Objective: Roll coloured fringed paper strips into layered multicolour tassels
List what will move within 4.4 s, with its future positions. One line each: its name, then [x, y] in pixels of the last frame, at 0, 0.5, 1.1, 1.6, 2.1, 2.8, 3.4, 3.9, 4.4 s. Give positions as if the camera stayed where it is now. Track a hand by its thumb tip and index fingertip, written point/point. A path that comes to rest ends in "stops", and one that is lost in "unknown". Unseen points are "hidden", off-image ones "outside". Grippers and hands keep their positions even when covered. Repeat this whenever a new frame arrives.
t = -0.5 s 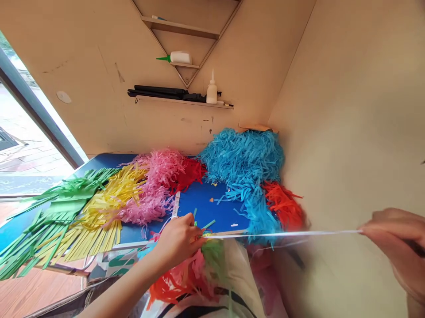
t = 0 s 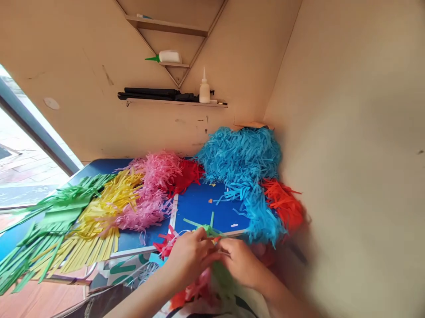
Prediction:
multicolour paper tassel bunch on white string: [199, 276] [200, 274] [192, 263] [172, 269] [163, 278] [165, 275] [170, 278] [191, 248] [188, 245]
left hand: [215, 252]/[211, 252] [196, 255]/[202, 248] [175, 241]/[180, 244] [166, 242]/[168, 240] [171, 241]/[173, 227] [184, 223]/[182, 226] [191, 232]/[186, 238] [177, 221]/[177, 229] [210, 257]/[217, 245]
right hand: [218, 257]/[208, 253] [217, 246]/[220, 255] [213, 233]/[215, 242] [197, 228]/[198, 237] [180, 230]/[178, 237] [182, 218]/[174, 225] [218, 215]/[209, 208] [213, 216]/[218, 223] [215, 220]/[215, 226]

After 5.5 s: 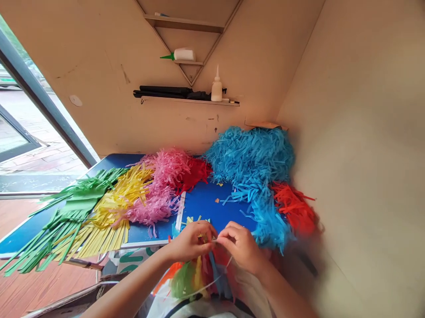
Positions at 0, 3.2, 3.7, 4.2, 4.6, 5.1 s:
multicolour paper tassel bunch on white string: [198, 274] [200, 244] [143, 232] [215, 227] [185, 205] [199, 226]
right hand: [219, 235]/[219, 241] [225, 238]/[224, 237] [287, 261]/[286, 262] [191, 164]/[191, 163] [210, 231]/[201, 234] [212, 204]/[210, 202]

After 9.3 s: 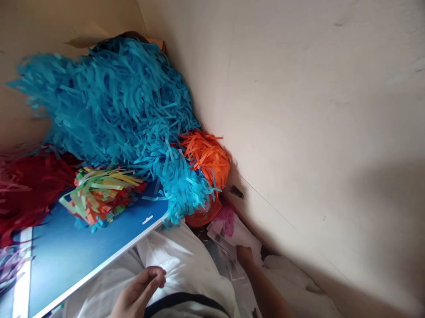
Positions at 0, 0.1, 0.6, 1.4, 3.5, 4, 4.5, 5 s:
white printed packaging card: [234, 243] [235, 245] [248, 221] [91, 311] outside [147, 292] [135, 300] outside
left hand: [160, 277]/[162, 285] [156, 277]/[160, 283] [143, 309]/[153, 278] outside outside outside outside outside
right hand: [236, 252]/[238, 250] [243, 251]/[243, 250] [255, 248]/[249, 233] outside unknown

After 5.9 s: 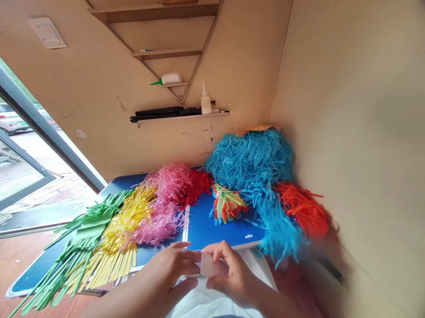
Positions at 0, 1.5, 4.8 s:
white printed packaging card: [207, 269] [213, 284] [214, 270]
left hand: [200, 286]/[212, 283] [196, 297]/[205, 284] unknown
right hand: [207, 290]/[216, 268] [211, 291]/[217, 284] [237, 296]/[231, 293]

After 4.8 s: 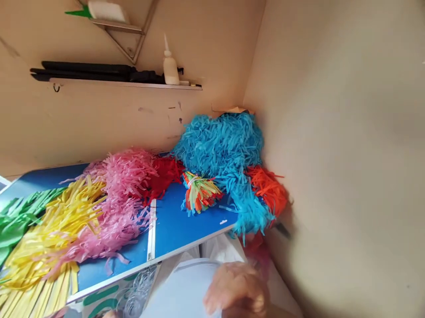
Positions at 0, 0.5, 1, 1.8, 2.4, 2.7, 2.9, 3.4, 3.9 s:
white printed packaging card: [189, 292] [183, 274] [178, 262] [180, 233] [179, 234] [182, 228] [181, 223] [190, 240] [194, 255]

